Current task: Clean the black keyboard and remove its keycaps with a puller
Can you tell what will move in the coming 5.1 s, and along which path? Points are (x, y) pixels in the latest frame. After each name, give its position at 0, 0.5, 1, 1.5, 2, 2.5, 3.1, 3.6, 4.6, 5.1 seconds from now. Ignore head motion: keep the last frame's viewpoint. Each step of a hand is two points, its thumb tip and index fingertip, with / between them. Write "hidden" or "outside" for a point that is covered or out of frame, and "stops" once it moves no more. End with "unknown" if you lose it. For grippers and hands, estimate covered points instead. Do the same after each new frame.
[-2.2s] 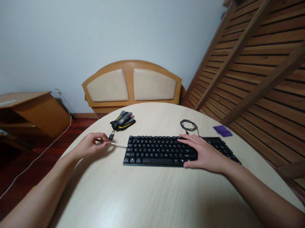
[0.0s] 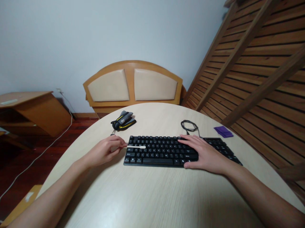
black wired keyboard: (178, 151) (178, 151) (178, 151) (178, 151) (178, 151) (178, 151) (177, 151) (175, 152) (169, 153) (168, 153)
small white cleaning brush: (128, 146) (117, 144) (117, 144) (125, 145) (130, 146) (133, 147) (133, 147) (132, 147) (139, 149) (144, 151)
left hand: (121, 148)/(126, 149) (115, 144)/(114, 146) (115, 144)/(115, 146) (119, 146)/(123, 148) (121, 147)/(131, 147) (124, 148)/(134, 147) (124, 147)/(135, 147) (123, 148)/(133, 147) (129, 151)/(140, 150) (134, 153)/(146, 151)
right hand: (184, 166)/(177, 141) (184, 166)/(177, 142) (184, 166)/(177, 142) (183, 166)/(177, 141) (183, 165)/(177, 142) (187, 144)/(185, 137) (197, 136)/(198, 137) (194, 137)/(195, 137) (191, 139)/(190, 138) (190, 140)/(190, 138)

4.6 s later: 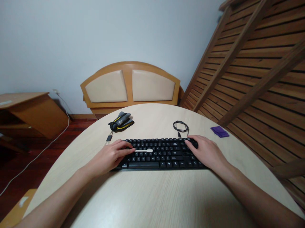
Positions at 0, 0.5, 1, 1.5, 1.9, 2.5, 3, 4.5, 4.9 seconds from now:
black wired keyboard: (166, 154) (165, 154) (164, 154) (164, 154) (164, 154) (157, 158) stops
small white cleaning brush: (135, 151) (141, 152) (139, 151) (132, 150) (136, 150) (145, 154) (152, 156) (136, 155) (145, 155)
left hand: (125, 152)/(137, 151) (130, 154)/(142, 152) (127, 152)/(138, 151) (122, 150)/(133, 151) (128, 151)/(137, 151) (139, 157)/(144, 157) (139, 161)/(152, 158) (121, 157)/(136, 158) (131, 157)/(145, 157)
right hand: (187, 140)/(186, 139) (186, 140)/(186, 139) (186, 141)/(186, 139) (186, 140)/(186, 139) (185, 141)/(185, 139) (181, 144)/(181, 142) (184, 144)/(179, 142) (186, 146)/(180, 143) (178, 170)/(171, 144)

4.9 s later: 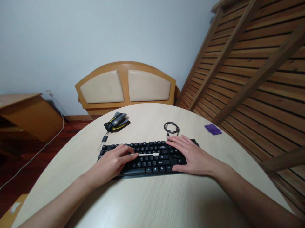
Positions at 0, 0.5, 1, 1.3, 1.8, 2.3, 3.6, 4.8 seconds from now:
black wired keyboard: (151, 158) (151, 158) (151, 159) (151, 158) (155, 154) (158, 152) (161, 152) (166, 148)
small white cleaning brush: (140, 155) (153, 157) (155, 161) (152, 160) (143, 157) (140, 155) (131, 154) (106, 148)
left hand: (126, 157)/(140, 156) (138, 163)/(154, 158) (139, 165)/(153, 161) (137, 164)/(151, 159) (129, 160)/(143, 158) (128, 158)/(140, 156) (122, 156)/(129, 158) (106, 148)/(101, 152)
right hand: (172, 167)/(166, 143) (172, 173)/(164, 143) (172, 174)/(164, 144) (172, 173)/(164, 144) (176, 168)/(168, 141) (178, 166)/(170, 140) (175, 168)/(168, 142) (181, 163)/(174, 140)

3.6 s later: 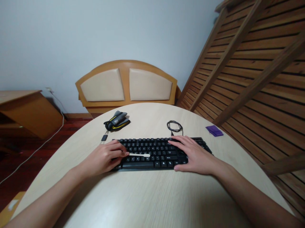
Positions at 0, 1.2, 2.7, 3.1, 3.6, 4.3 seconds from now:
black wired keyboard: (161, 153) (166, 149) (168, 149) (167, 150) (167, 149) (158, 153)
small white cleaning brush: (131, 154) (105, 148) (123, 152) (134, 152) (144, 153) (151, 157)
left hand: (121, 156)/(128, 158) (105, 148)/(99, 152) (113, 154)/(121, 155) (123, 156)/(134, 154) (129, 159)/(145, 153) (138, 163)/(151, 157)
right hand: (175, 169)/(168, 143) (181, 164)/(174, 140) (181, 165)/(174, 140) (181, 165)/(174, 140) (180, 165)/(173, 140) (173, 171)/(167, 143)

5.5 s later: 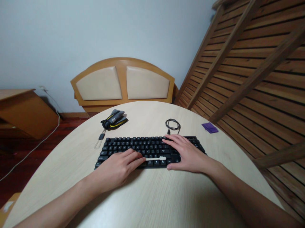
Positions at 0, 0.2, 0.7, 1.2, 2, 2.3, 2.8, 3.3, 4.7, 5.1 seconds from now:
black wired keyboard: (152, 151) (152, 151) (153, 151) (153, 152) (153, 151) (157, 149) (163, 146) (166, 145) stops
small white cleaning brush: (147, 159) (143, 158) (134, 159) (134, 159) (138, 159) (132, 157) (125, 154) (118, 151) (102, 148) (104, 148)
left hand: (134, 165)/(146, 160) (129, 163)/(142, 159) (122, 161)/(132, 162) (123, 161)/(132, 162) (126, 162)/(136, 162) (122, 158)/(131, 161) (116, 155)/(124, 157) (110, 152)/(115, 154) (100, 147)/(98, 150) (103, 147)/(100, 151)
right hand: (168, 169)/(162, 141) (168, 169)/(162, 141) (167, 169)/(162, 141) (168, 169)/(162, 141) (168, 168)/(162, 141) (171, 165)/(165, 139) (176, 162)/(170, 137) (178, 160)/(172, 136) stops

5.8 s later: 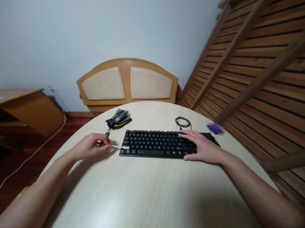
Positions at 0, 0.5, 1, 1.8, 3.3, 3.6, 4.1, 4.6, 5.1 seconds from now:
black wired keyboard: (171, 144) (171, 144) (165, 145) (165, 145) (150, 152) (141, 150) stops
small white cleaning brush: (112, 146) (119, 147) (138, 153) (159, 153) (193, 146) (189, 145) (189, 144) (194, 146) (191, 146)
left hand: (111, 146)/(108, 149) (117, 147)/(116, 149) (129, 155)/(138, 156) (142, 165)/(157, 155) (130, 146)/(123, 138) (124, 144)/(117, 137) (139, 155)/(139, 139) stops
right hand: (184, 158)/(178, 136) (183, 158)/(177, 136) (177, 161)/(172, 138) (162, 155)/(157, 155) (187, 133)/(187, 141) (184, 133)/(184, 143) (187, 144)/(187, 147) (191, 146)/(193, 151) (188, 146)/(188, 149)

